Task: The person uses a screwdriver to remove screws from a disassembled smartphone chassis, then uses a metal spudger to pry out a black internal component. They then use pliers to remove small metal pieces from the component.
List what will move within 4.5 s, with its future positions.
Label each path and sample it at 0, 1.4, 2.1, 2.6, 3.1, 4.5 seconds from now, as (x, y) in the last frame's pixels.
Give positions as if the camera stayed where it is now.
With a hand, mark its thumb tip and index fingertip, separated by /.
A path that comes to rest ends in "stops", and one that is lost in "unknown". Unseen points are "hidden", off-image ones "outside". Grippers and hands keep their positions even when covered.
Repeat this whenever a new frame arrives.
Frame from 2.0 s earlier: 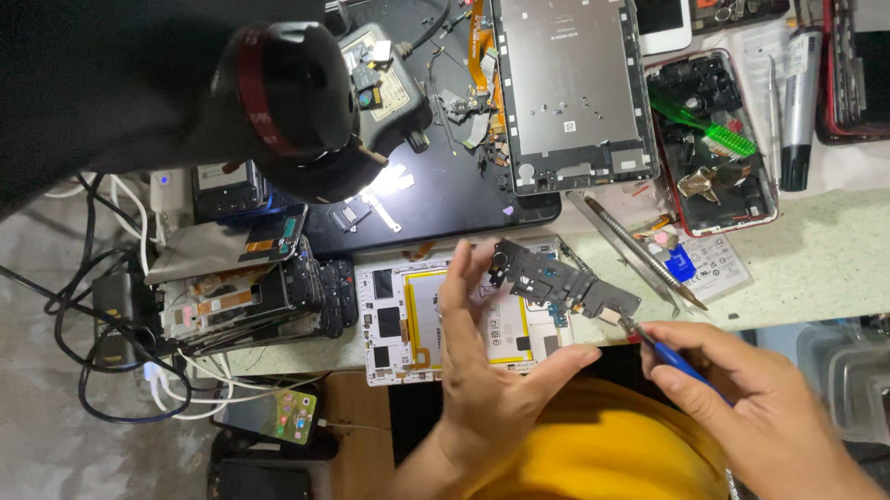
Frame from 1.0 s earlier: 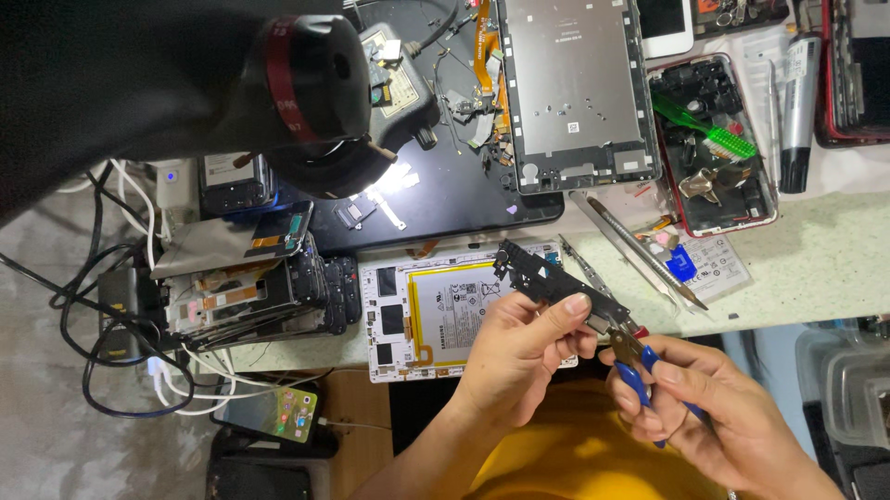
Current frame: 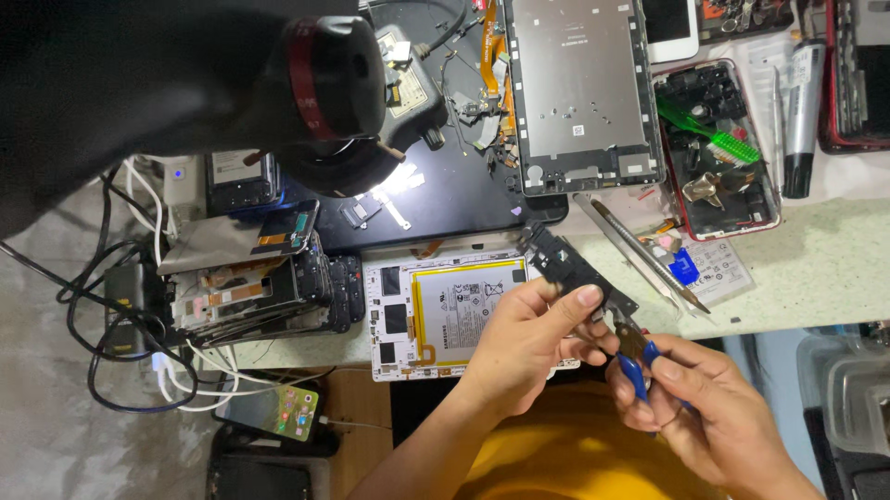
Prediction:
blue-handled cutting pliers: (641, 360) (667, 350) (730, 356) (717, 368) (741, 386) outside
black plastic phone component: (577, 275) (600, 256) (658, 245) (645, 274) (609, 261) (815, 246)
small metal piece: (604, 314) (609, 303) (620, 309) (619, 276) (573, 260) (558, 268)
left hand: (588, 295)/(597, 309) (591, 300)/(616, 307) (607, 312)/(621, 302) (608, 285)/(617, 274) (569, 266)/(575, 251) (551, 284)/(554, 260)
right hand: (666, 365)/(622, 345) (695, 354)/(650, 352) (766, 354)/(709, 353) (745, 372)/(688, 357) (743, 400)/(704, 364) (869, 292)/outside

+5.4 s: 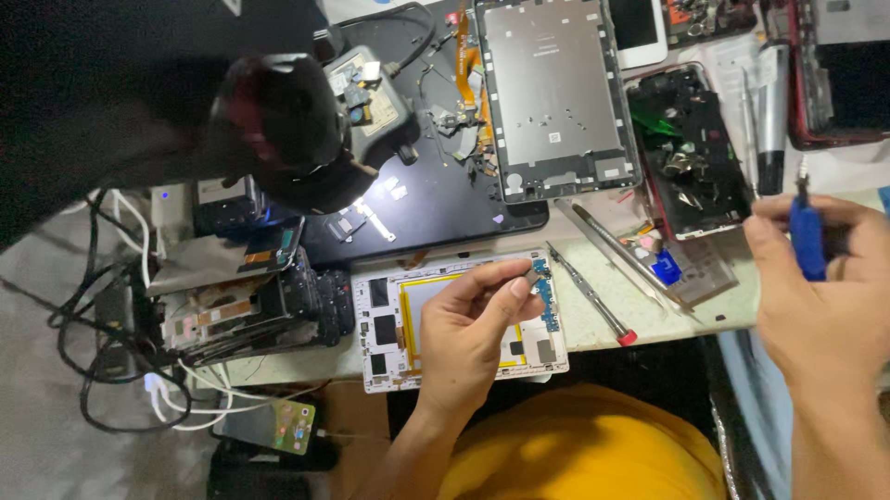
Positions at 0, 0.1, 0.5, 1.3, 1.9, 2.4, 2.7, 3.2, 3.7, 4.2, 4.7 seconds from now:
blue-handled cutting pliers: (807, 231) (790, 241) (628, 321) (613, 332) (612, 326) (620, 333) (627, 334) (634, 340) (635, 341) (626, 344) (624, 342)
small metal piece: (531, 276) (534, 279) (536, 288) (553, 298) (560, 296) (562, 298) (566, 301) (567, 307) (574, 314) (574, 306) (579, 301)
left hand: (519, 288)/(526, 266) (521, 287)/(530, 269) (521, 297)/(530, 283) (539, 303)/(546, 288) (544, 305)/(549, 289) (549, 304)/(559, 297) (552, 308)/(559, 298) (556, 316)/(561, 301) (559, 322)/(569, 310) (557, 315)/(564, 297) (566, 307)/(578, 290)
right hand: (754, 220)/(785, 213) (739, 245)/(760, 233) (608, 344)/(643, 344) (612, 368)/(626, 355) (611, 366)/(623, 352) (626, 363)/(612, 345) (635, 359)/(610, 340) (641, 368)/(625, 338) (643, 365)/(624, 344) (634, 352)/(609, 342) (634, 347)/(610, 341)

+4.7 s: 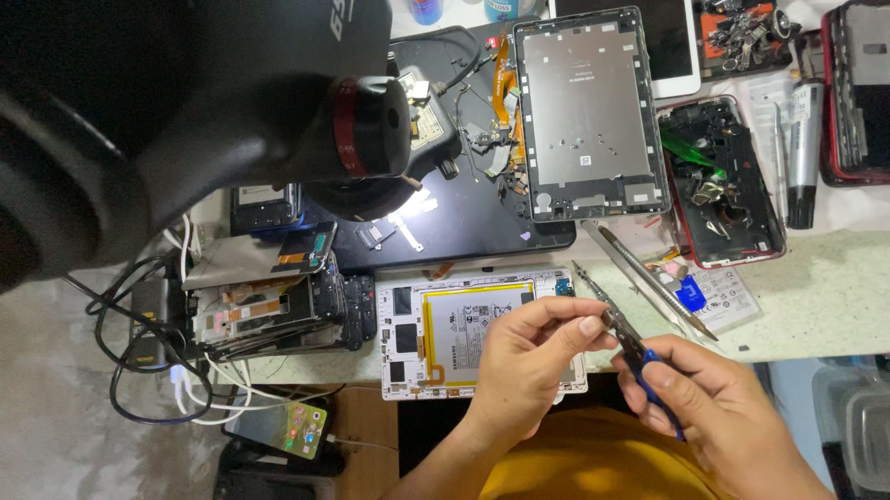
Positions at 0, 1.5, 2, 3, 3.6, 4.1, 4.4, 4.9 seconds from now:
blue-handled cutting pliers: (644, 364) (772, 259) (790, 253) (850, 271) (811, 296) (723, 326) (697, 358) (692, 336)
small metal piece: (605, 319) (590, 299) hidden hidden hidden hidden hidden hidden
small metal piece: hidden hidden hidden hidden (736, 239) (676, 299) (643, 318) (620, 318)
left hand: (592, 324)/(603, 309) (581, 307)/(584, 295) (633, 317)/(636, 307) (743, 213)/(742, 208) (723, 228)/(731, 221) (659, 308)/(668, 294) (617, 316)/(629, 310) (598, 315)/(609, 314)
right hand: (654, 369)/(629, 362) (760, 278)/(804, 280) (784, 278)/(817, 279) (814, 292)/(861, 305) (777, 310)/(817, 283) (682, 316)/(688, 297) (655, 335)/(666, 312) (646, 332)/(642, 314)

